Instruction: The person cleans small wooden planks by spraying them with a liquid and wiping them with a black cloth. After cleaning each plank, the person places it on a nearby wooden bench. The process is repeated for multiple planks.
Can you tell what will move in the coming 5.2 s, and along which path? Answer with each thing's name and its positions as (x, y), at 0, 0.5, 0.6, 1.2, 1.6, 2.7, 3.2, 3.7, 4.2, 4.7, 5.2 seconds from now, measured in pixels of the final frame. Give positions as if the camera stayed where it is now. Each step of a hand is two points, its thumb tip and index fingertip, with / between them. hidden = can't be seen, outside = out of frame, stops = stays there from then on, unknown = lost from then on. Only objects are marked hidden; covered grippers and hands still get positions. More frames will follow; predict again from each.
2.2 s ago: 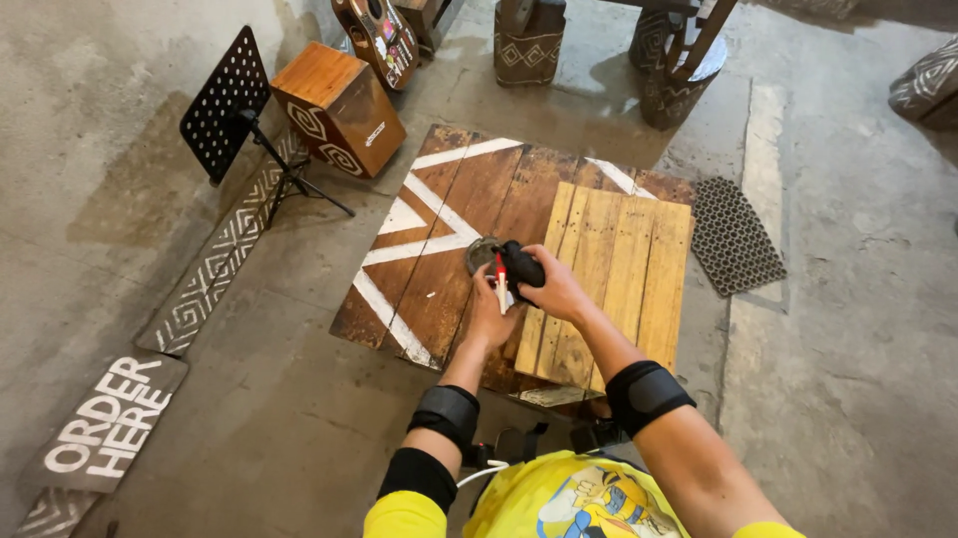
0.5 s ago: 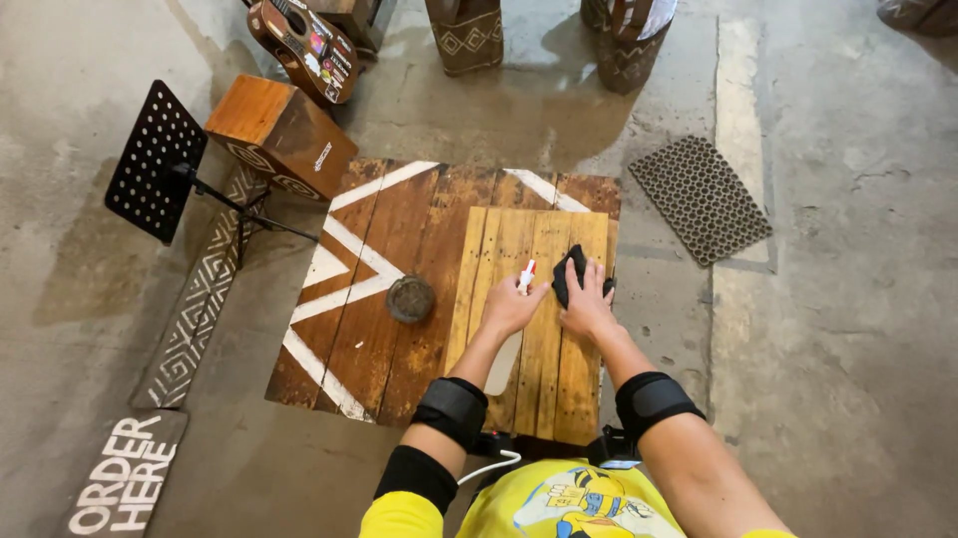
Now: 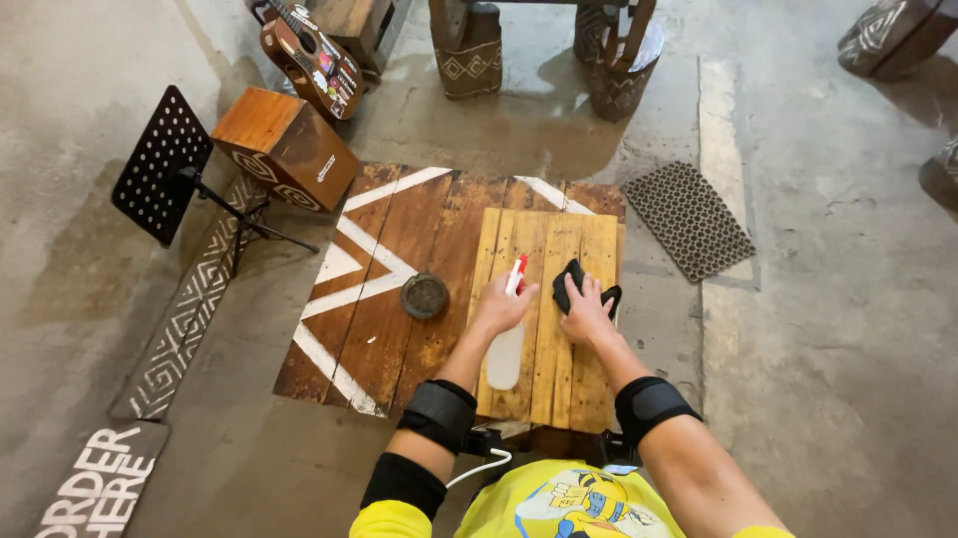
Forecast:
white spray bottle with red nozzle: (507, 335) (433, 327) (426, 330) (409, 324) (410, 319) (398, 317) stops
black cloth: (579, 290) (500, 303) (485, 310) (429, 327) (426, 322) (515, 290) (572, 244) (590, 229) (556, 215) (510, 210) (517, 210)
left hand: (536, 286)/(522, 287) (448, 305)/(427, 289) (440, 310)/(418, 293) (422, 325)/(389, 295) (419, 323)/(387, 291) (508, 299)/(493, 285) (544, 263)/(510, 230) (551, 296)/(495, 240) (552, 298)/(495, 239) (538, 311)/(487, 244) (532, 314)/(498, 239)
right hand: (565, 320)/(570, 272) (503, 315)/(503, 282) (493, 319)/(494, 285) (434, 339)/(427, 306) (431, 333)/(421, 303) (525, 275)/(544, 267) (563, 246)/(579, 229) (563, 240)/(584, 211) (532, 235)/(543, 199) (499, 234)/(493, 199) (518, 234)/(503, 202)

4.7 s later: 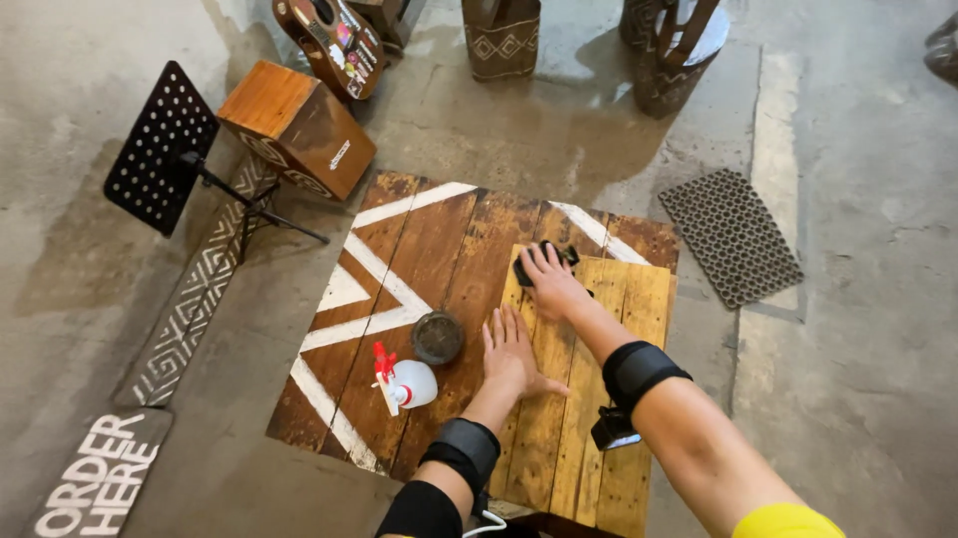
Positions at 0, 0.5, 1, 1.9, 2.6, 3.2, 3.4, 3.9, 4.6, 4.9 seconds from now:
black cloth: (542, 263) (550, 265) (615, 263) (584, 266) (518, 306) (614, 299) (645, 307) (607, 327) (517, 328) (521, 327)
left hand: (566, 395)/(513, 306) (559, 393)/(526, 296) (552, 391)/(525, 288) (544, 400)/(499, 305) (540, 411)/(496, 319) (554, 433)/(506, 330) (558, 440)/(509, 334) (546, 455)/(492, 356) stops
right hand: (527, 290)/(523, 248) (550, 292)/(534, 254) (622, 292)/(611, 253) (556, 300)/(566, 247) (517, 339)/(497, 306) (617, 333)/(612, 290) (637, 340)/(645, 298) (571, 355)/(589, 311) (503, 362)/(493, 326) (520, 364)/(506, 323)

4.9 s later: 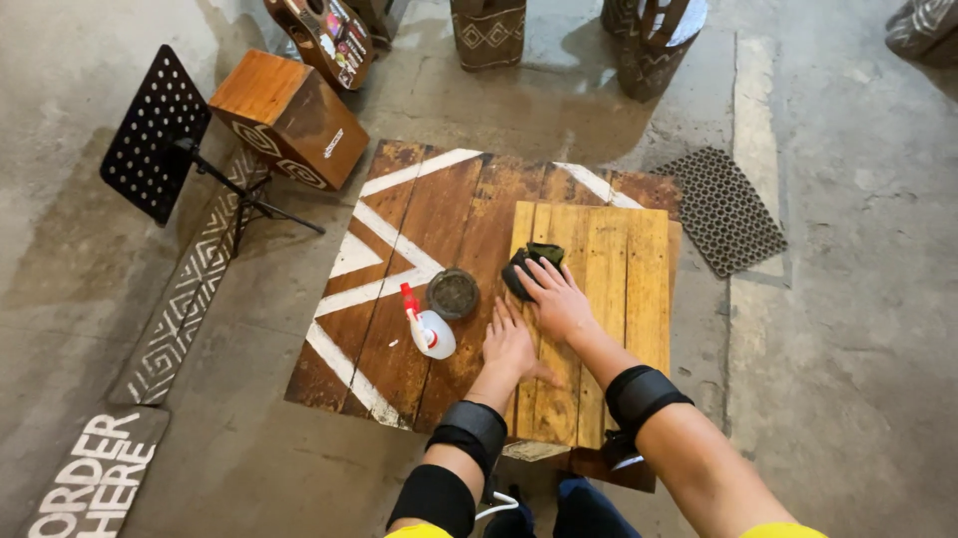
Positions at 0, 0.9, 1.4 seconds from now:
black cloth: (531, 269) (649, 312) (584, 294)
left hand: (555, 385)/(507, 297) (563, 395)/(500, 316) (548, 405)/(500, 320)
right hand: (532, 304)/(517, 266) (620, 339)/(644, 303) (559, 324)/(564, 282)

